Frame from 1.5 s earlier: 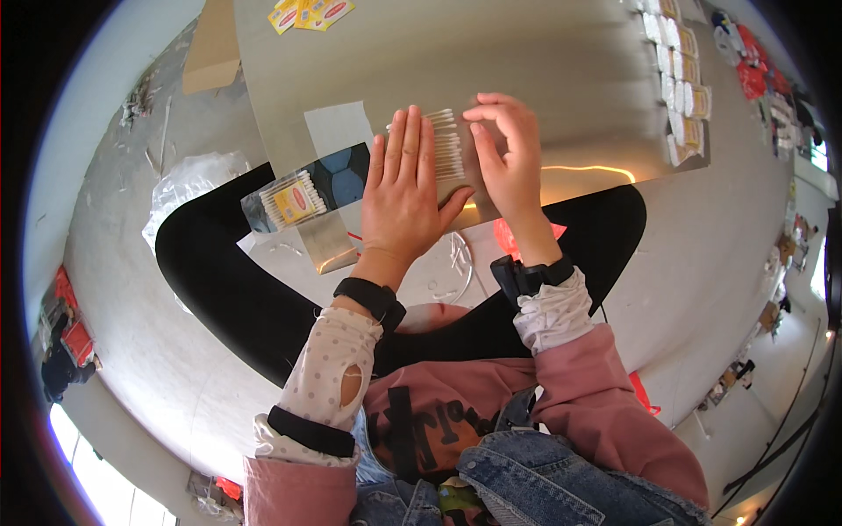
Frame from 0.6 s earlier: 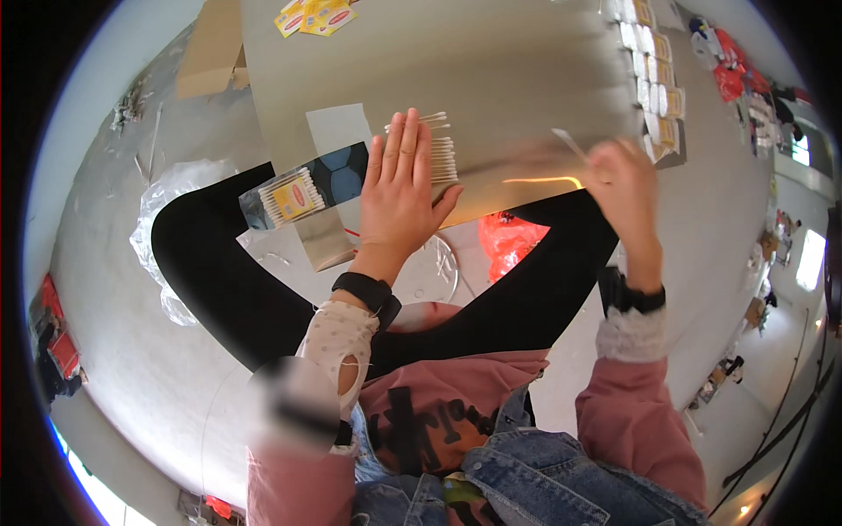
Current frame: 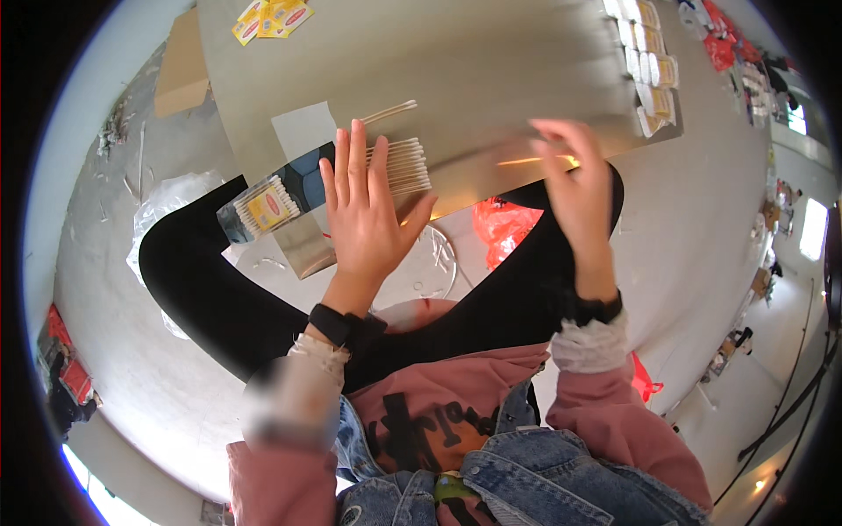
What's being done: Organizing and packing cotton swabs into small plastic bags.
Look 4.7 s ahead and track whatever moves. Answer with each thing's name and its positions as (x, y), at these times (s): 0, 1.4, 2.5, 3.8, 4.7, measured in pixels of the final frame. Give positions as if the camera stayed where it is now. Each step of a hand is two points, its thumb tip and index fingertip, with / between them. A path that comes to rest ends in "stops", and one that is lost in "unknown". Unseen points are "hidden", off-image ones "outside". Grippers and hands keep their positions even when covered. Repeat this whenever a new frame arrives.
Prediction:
aligned row of cotton swabs: (395, 168) (382, 172) (349, 165) (362, 156) (329, 174)
small plastic swab bag with yellow label: (262, 209) (262, 209) (262, 209) (262, 209) (296, 195)
left hand: (428, 192)/(380, 138) (322, 167)/(305, 126) (273, 173)/(268, 134) (331, 197)/(279, 145) (251, 156)/(268, 183)
right hand: (540, 142)/(538, 124) (394, 122)/(403, 81) (335, 124)/(328, 84) (352, 117)/(333, 76) (326, 135)/(302, 95)

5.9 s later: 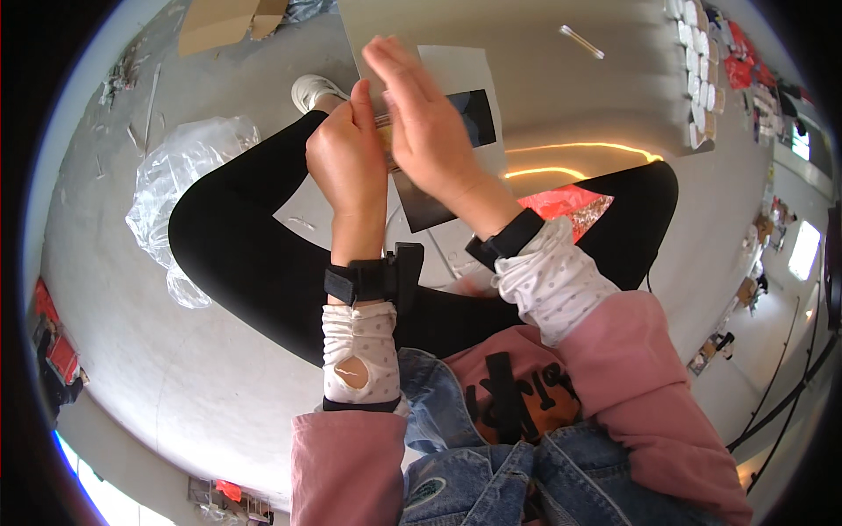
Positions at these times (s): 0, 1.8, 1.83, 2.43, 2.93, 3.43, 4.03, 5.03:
pair of cotton swabs: (581, 42) (581, 42) (581, 42) (544, 62) stops
loose bunch of cotton swabs: hidden hidden hidden hidden outside outside (558, 24) (558, 24)
left hand: (364, 85)/(366, 124) (309, 109)/(313, 129) (304, 112)/(305, 130) (320, 113)/(302, 94) (515, 168)/(525, 142) (303, 161)/(286, 153) (323, 145)/(337, 137) (303, 160)/(296, 152)
right hand: (385, 101)/(371, 50) (512, 64)/(506, 36) (524, 63)/(525, 32) (543, 70)/(541, 60) outside outside (485, 79)/(455, 49) (500, 81)/(520, 35)

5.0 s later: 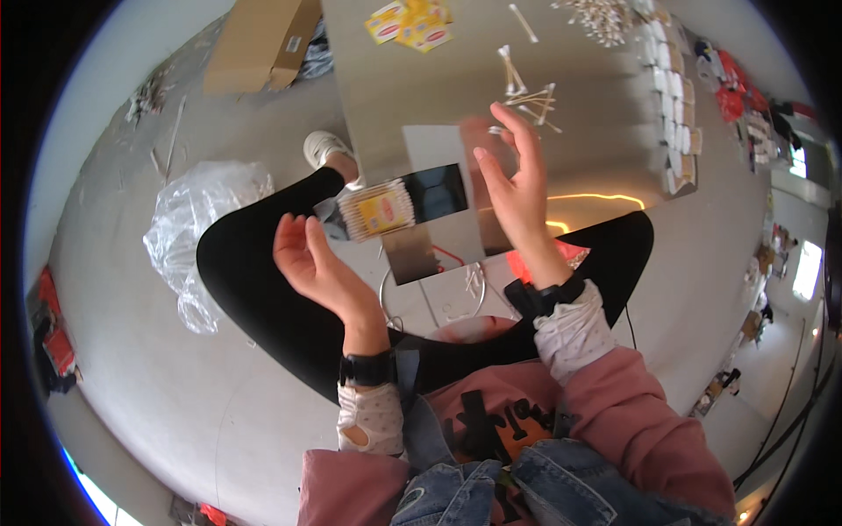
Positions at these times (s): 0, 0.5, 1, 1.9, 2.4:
loose bunch of cotton swabs: (526, 95) (516, 85) (528, 110) (505, 152) (505, 152)
single cotton swab: (524, 22) (524, 22) (524, 22) (527, 120) hidden
left hand: (310, 217)/(304, 209) (503, 150)/(514, 124) (513, 158)/(517, 152) (451, 147)/(440, 141) (541, 204)/(545, 197)
right hand: (475, 152)/(491, 109) (526, 98)/(501, 70) (543, 113)/(539, 101) (533, 120)/(532, 117) (567, 188)/(558, 184)

